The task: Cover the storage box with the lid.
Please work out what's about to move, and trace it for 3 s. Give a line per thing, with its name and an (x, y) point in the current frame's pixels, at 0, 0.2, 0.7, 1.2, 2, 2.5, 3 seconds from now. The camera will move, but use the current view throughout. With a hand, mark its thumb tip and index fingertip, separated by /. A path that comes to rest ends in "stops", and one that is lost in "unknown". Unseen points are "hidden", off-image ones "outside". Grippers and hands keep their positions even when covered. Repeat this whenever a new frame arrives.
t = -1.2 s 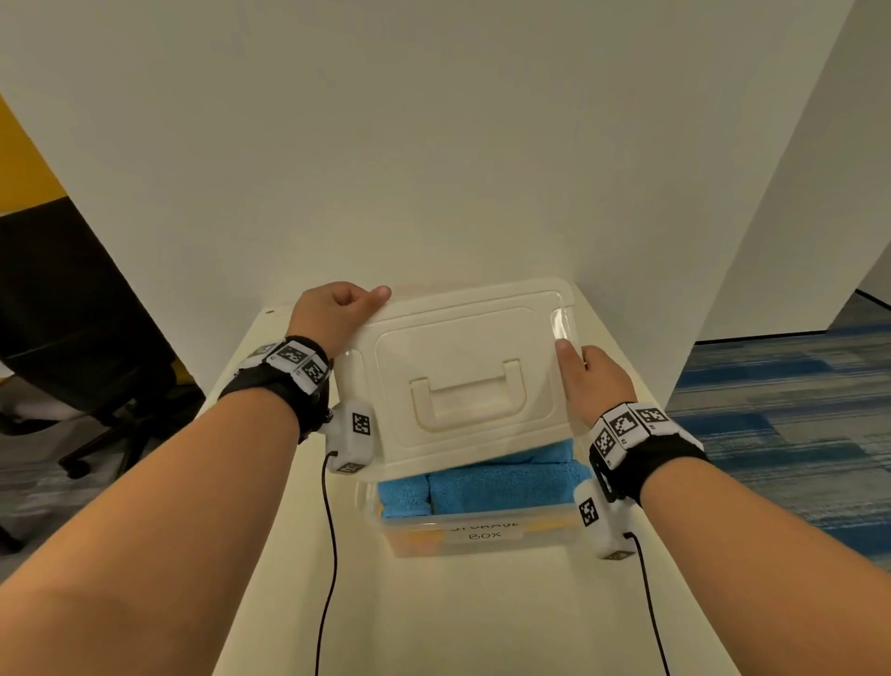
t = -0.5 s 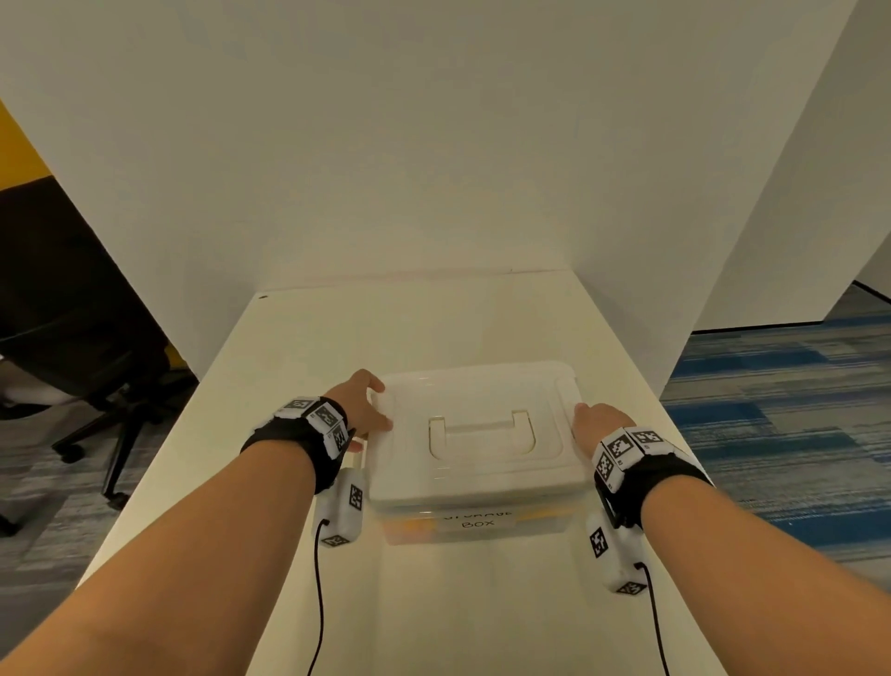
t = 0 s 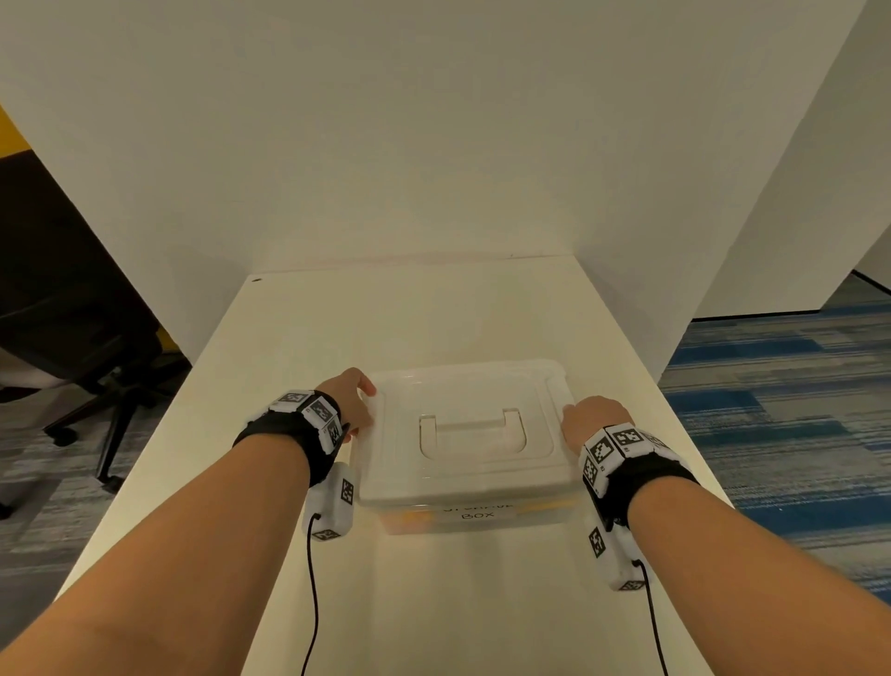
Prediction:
left hand: (361, 416)/(370, 396) (365, 409)/(370, 394) (373, 424)/(371, 393) (383, 419)/(372, 375) (383, 427)/(368, 438) unknown
right hand: (574, 415)/(581, 425) (568, 409)/(578, 429) (581, 412)/(585, 427) (578, 421)/(587, 413) (571, 413)/(595, 437) (570, 424)/(589, 416) (555, 398)/(564, 419)

